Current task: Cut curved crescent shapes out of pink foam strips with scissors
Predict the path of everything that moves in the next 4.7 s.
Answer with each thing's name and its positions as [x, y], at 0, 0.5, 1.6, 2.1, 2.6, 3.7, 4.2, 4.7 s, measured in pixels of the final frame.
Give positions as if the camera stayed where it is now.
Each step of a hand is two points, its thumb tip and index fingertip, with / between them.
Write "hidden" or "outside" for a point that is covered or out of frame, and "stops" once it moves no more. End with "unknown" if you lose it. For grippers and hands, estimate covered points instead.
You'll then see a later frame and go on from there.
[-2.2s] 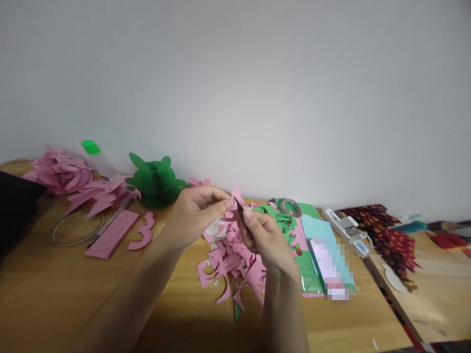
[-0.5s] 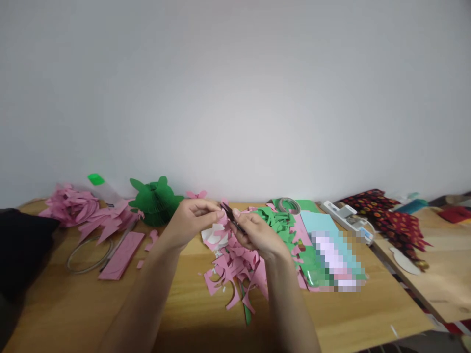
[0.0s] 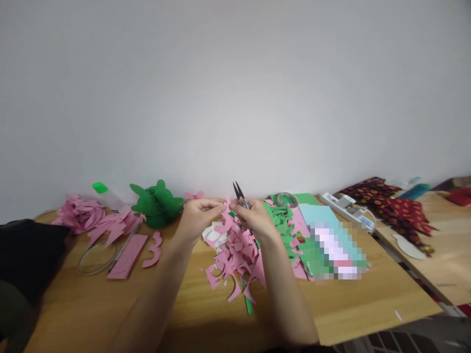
small black-bladed snips: [242, 200] [244, 199] [176, 235] [175, 238] [174, 237] [235, 205] [239, 199] [200, 221]
wavy pink cutout: [227, 213] [228, 220] [156, 247] stops
pink strip with traced curves: [129, 256] [129, 256] [129, 256] [129, 256] [127, 255] [225, 221] [195, 201] [174, 200]
left hand: [230, 204]/[225, 208] [234, 237]/[236, 238] [154, 258]/[156, 262] [137, 248]/[134, 251] [120, 247]/[125, 259] [226, 227]/[218, 234] [207, 208]/[206, 212] [195, 204]/[194, 208]
right hand: [229, 202]/[234, 208] [233, 208]/[238, 210] [164, 238]/[165, 239] [166, 246]/[160, 247] [160, 240]/[164, 236] [226, 212]/[236, 218] [237, 190]/[230, 206] [201, 208]/[201, 233]

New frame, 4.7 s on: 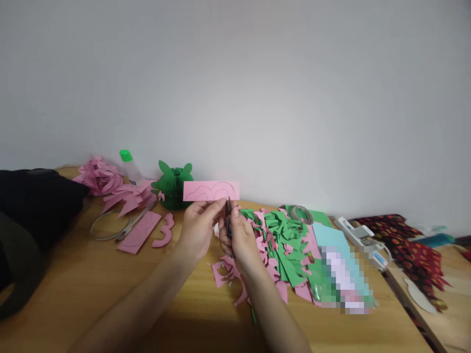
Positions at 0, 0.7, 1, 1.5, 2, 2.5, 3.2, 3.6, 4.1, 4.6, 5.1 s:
small black-bladed snips: [229, 219] [239, 217] [239, 217] [239, 218] [239, 218] [239, 218] [241, 218] [241, 218] [238, 220] [246, 238] [251, 240]
pink strip with traced curves: [211, 191] [215, 194] [214, 196] [214, 196] [214, 195] [214, 194] [215, 195] [215, 195] [212, 196] [226, 217] [231, 219]
left hand: [229, 200]/[225, 203] [233, 204]/[230, 216] [233, 205]/[232, 214] [232, 205]/[232, 219] [232, 205]/[232, 214] [234, 205]/[228, 208] [232, 206]/[232, 212] [232, 207]/[231, 212] [230, 206]/[223, 211] [243, 219]/[238, 220] [245, 222]/[240, 222]
right hand: [235, 206]/[225, 231] [247, 204]/[230, 228] [247, 205]/[230, 229] [247, 204]/[230, 228] [247, 205]/[232, 231] [249, 206]/[233, 232] [248, 206]/[234, 233] [248, 205]/[235, 233] [246, 206]/[235, 234] [252, 228]/[243, 252] [259, 231]/[246, 253]

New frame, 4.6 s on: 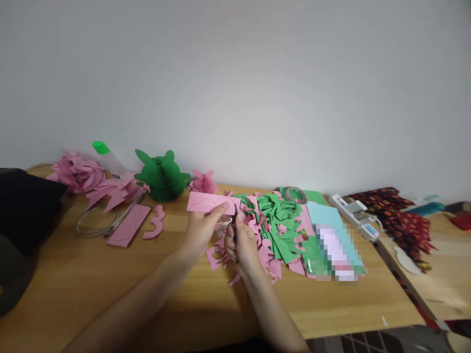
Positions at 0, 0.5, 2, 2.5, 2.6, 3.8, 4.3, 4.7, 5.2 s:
left hand: [231, 204]/[227, 206] [234, 207]/[230, 208] [233, 209]/[228, 212] [232, 209]/[230, 210] [233, 210]/[229, 211] [233, 212]/[231, 215] [235, 214]/[232, 220] [232, 214]/[229, 221] [233, 215]/[228, 223]

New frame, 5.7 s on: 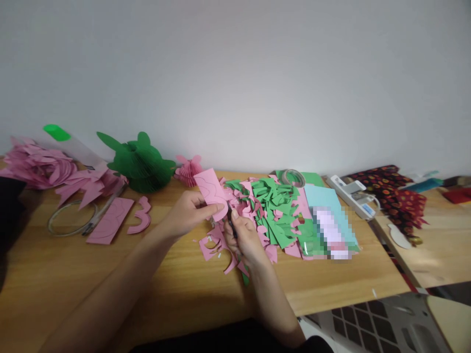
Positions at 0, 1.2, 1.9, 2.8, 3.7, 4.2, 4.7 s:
pink strip with traced curves: [212, 193] [217, 194] [219, 199] [220, 202] [221, 206] [220, 207] [217, 209]
left hand: [224, 207]/[221, 214] [224, 207]/[217, 216] [222, 212]/[213, 223] [220, 211]/[199, 216] [221, 215]/[208, 225] [218, 204]/[208, 213] [217, 204]/[214, 209]
right hand: [234, 209]/[231, 234] [233, 210]/[232, 235] [232, 212]/[233, 238] [231, 213]/[233, 239] [230, 217]/[235, 242] stops

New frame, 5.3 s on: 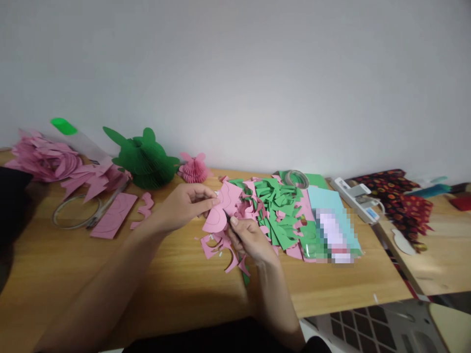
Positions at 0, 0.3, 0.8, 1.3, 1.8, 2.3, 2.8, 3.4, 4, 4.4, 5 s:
small black-bladed snips: [230, 223] [233, 220] [277, 217] [254, 253] [246, 244] [244, 239] [243, 235] [242, 234] [242, 236] [242, 237] [242, 227]
pink strip with traced curves: [223, 206] [216, 193] [218, 192] [232, 215] [236, 213] [233, 211] [233, 208] [233, 207] [232, 207] [234, 210] [233, 212]
left hand: [221, 203]/[217, 206] [216, 193]/[209, 193] [220, 196]/[213, 194] [230, 216]/[226, 214] [235, 219]/[231, 219] [236, 215]/[231, 216] [237, 216]/[231, 214] [237, 215]/[231, 213] [236, 210]/[232, 210] stops
right hand: [233, 216]/[237, 242] [237, 215]/[241, 241] [285, 205]/[264, 228] [254, 226]/[248, 252] [236, 222]/[234, 241] [237, 219]/[232, 236] [240, 221]/[236, 239] [243, 221]/[239, 240] [237, 219]/[239, 242] [238, 216]/[238, 243] [236, 221]/[242, 245]

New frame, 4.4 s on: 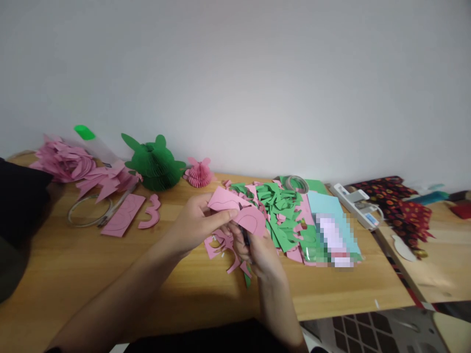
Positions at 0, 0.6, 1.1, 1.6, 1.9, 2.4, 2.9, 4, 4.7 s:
small black-bladed snips: [245, 235] [245, 225] [243, 217] [243, 217] [244, 220] [244, 216] [243, 223] [243, 224] [242, 217]
pink strip with traced curves: [238, 209] [237, 211] [236, 213] [236, 218] [233, 218] [236, 218] [230, 218] [228, 225] [226, 221]
left hand: [240, 212]/[237, 213] [237, 210]/[236, 212] [238, 213]/[237, 212] [239, 215]/[237, 217] [238, 209]/[239, 211] [239, 211]/[239, 212] [237, 210]/[235, 215] [237, 216]/[230, 225] [237, 210]/[228, 218]
right hand: [241, 215]/[240, 241] [240, 220]/[244, 243] [237, 222]/[241, 241] [243, 216]/[244, 243] [248, 216]/[248, 246] [247, 213]/[245, 243] [247, 215]/[246, 245] [245, 217]/[249, 252] [244, 210]/[249, 244]

